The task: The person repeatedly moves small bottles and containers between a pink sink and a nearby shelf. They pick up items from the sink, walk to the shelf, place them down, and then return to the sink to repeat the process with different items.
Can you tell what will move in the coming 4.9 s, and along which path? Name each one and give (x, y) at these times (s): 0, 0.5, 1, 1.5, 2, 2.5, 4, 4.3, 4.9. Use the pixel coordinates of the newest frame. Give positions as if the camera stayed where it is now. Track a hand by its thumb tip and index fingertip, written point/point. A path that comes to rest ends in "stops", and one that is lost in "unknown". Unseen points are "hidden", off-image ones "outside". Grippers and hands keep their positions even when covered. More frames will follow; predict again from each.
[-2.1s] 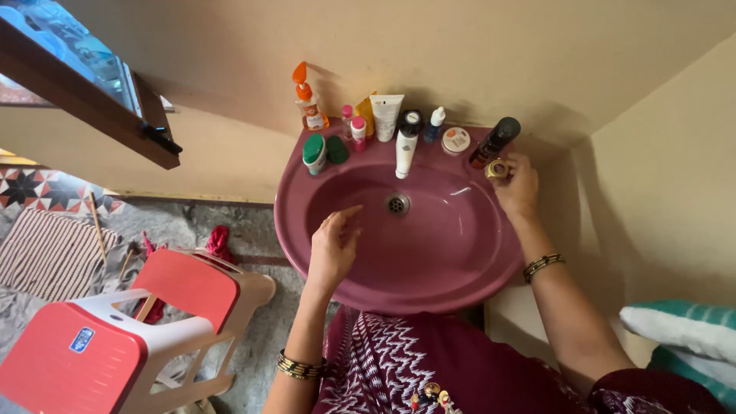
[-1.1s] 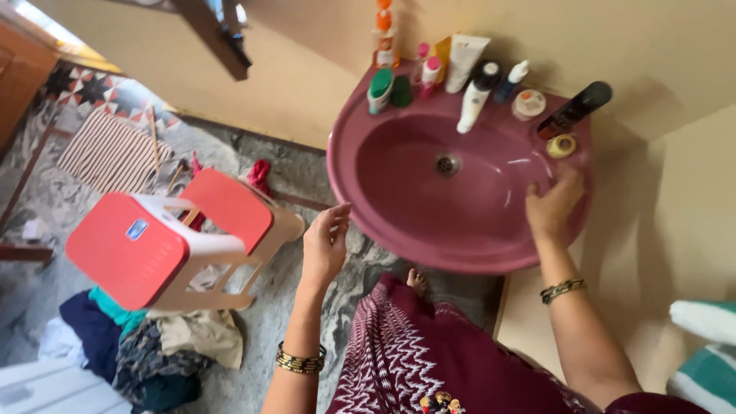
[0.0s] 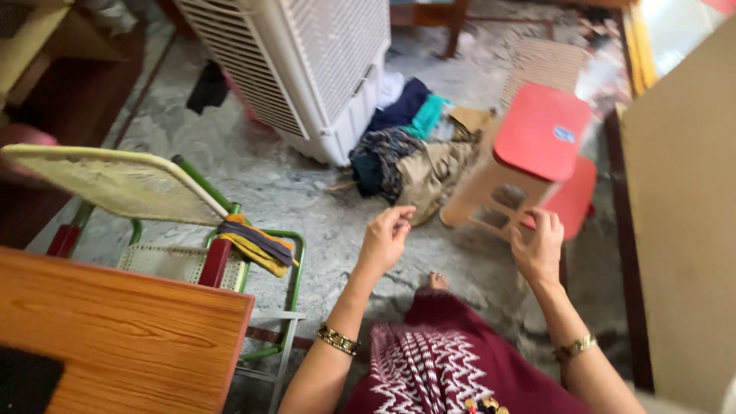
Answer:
left hand: (406, 226)/(411, 209) (383, 132)/(382, 117) (277, 107)/(266, 91) (128, 111)/(110, 98) (65, 130)/(42, 126) (26, 110)/(4, 113) outside outside outside
right hand: (514, 230)/(528, 211) (472, 136)/(481, 117) (342, 119)/(337, 88) (206, 112)/(183, 82) (106, 123)/(69, 105) (55, 94)/(26, 75) outside outside outside

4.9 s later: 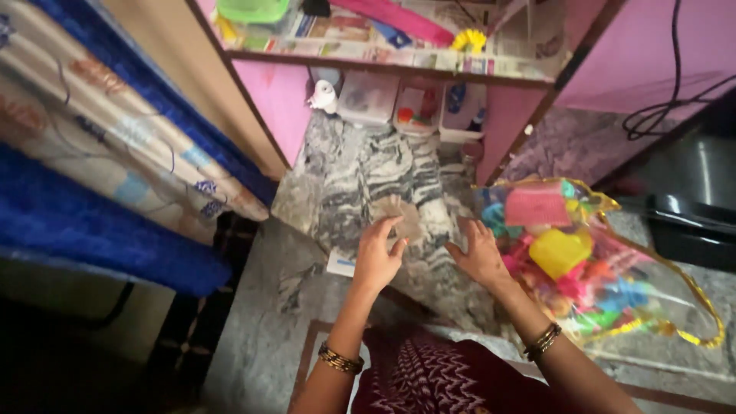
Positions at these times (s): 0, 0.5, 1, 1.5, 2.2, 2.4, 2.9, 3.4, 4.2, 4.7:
small container with dark blue cap: hidden hidden hidden hidden (429, 127) (381, 152) (337, 247) outside outside outside
left hand: (404, 240)/(399, 216) (376, 186)/(374, 168) (366, 169)/(363, 152) (370, 166)/(369, 150) (358, 170)/(357, 154) (357, 172)/(355, 158) (330, 248)/(335, 235) outside outside outside
right hand: (447, 245)/(459, 218) (448, 167)/(452, 161) (473, 126)/(485, 110) (470, 121)/(481, 111) (424, 123)/(431, 110) (381, 163)/(381, 141) (343, 237)/(338, 238) outside outside outside

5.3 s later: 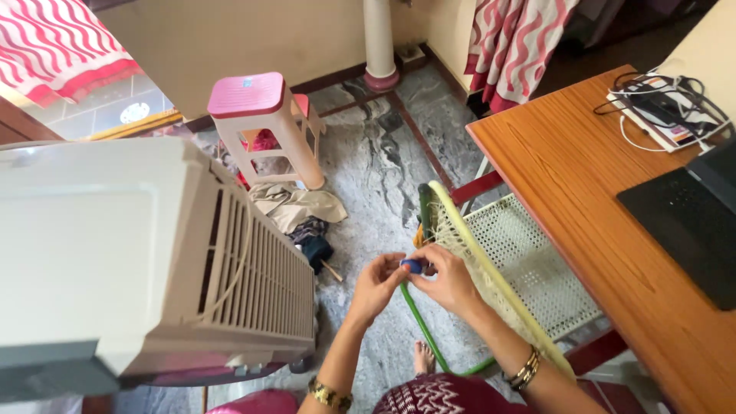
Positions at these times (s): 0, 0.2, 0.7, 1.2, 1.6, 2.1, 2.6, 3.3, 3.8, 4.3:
small container with dark blue cap: (412, 266) (413, 217) (380, 110) (368, 47) (393, 13) outside outside outside outside outside
left hand: (406, 267)/(404, 256) (408, 218)/(406, 212) (368, 112)/(370, 108) (343, 43)/(344, 43) (353, 21)/(348, 11) outside outside outside outside outside
right hand: (409, 273)/(413, 258) (410, 224)/(411, 209) (378, 118)/(376, 103) (365, 53)/(369, 42) (391, 16)/(395, 7) outside outside outside outside outside

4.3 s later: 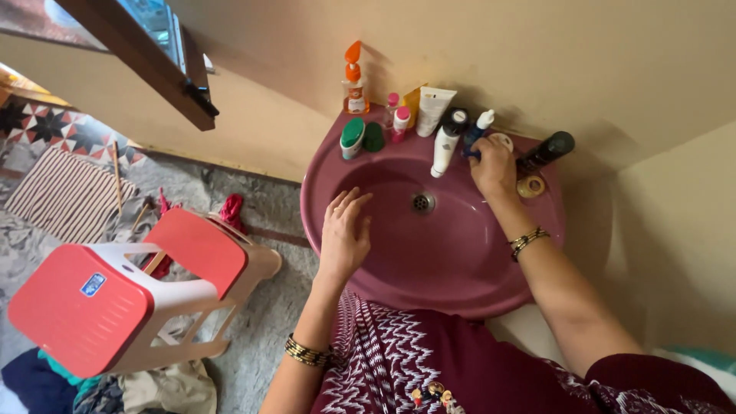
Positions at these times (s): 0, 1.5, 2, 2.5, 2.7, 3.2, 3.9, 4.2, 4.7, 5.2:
left hand: (365, 221)/(367, 195) outside outside outside outside outside unknown
right hand: (472, 158)/(474, 151) outside outside outside outside outside outside outside outside unknown

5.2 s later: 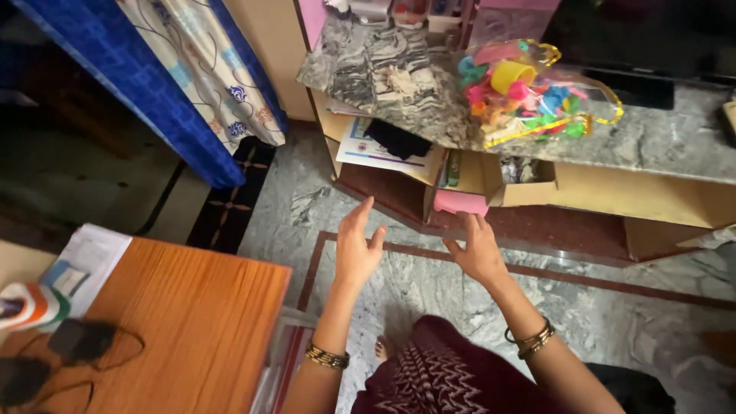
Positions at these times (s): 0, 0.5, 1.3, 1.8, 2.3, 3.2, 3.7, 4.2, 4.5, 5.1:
left hand: (381, 228)/(369, 199) (384, 139)/(372, 111) (386, 53)/(380, 34) (372, 25)/(369, 8) (354, 20)/(353, 3) (362, 14)/outside (349, 17)/outside (350, 15)/outside (358, 13)/outside (363, 15)/outside
right hand: (448, 244)/(460, 214) (424, 153)/(431, 132) (419, 69)/(420, 57) (435, 9)/(441, 9) (430, 0)/(436, 1) outside outside outside outside outside

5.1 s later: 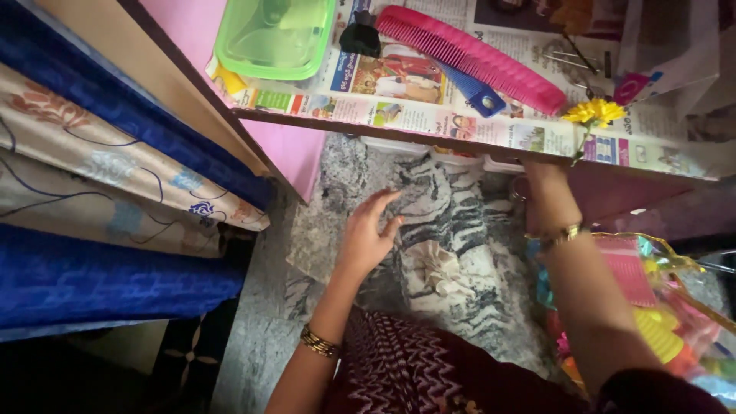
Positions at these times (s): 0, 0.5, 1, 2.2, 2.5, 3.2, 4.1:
bright blue plastic bottle: hidden (398, 293) outside hidden hidden hidden hidden
left hand: (400, 218)/(397, 192) (396, 287)/(381, 260) outside outside outside unknown
right hand: (519, 125)/(526, 113) (404, 276)/(398, 258) outside/(366, 398) outside outside unknown

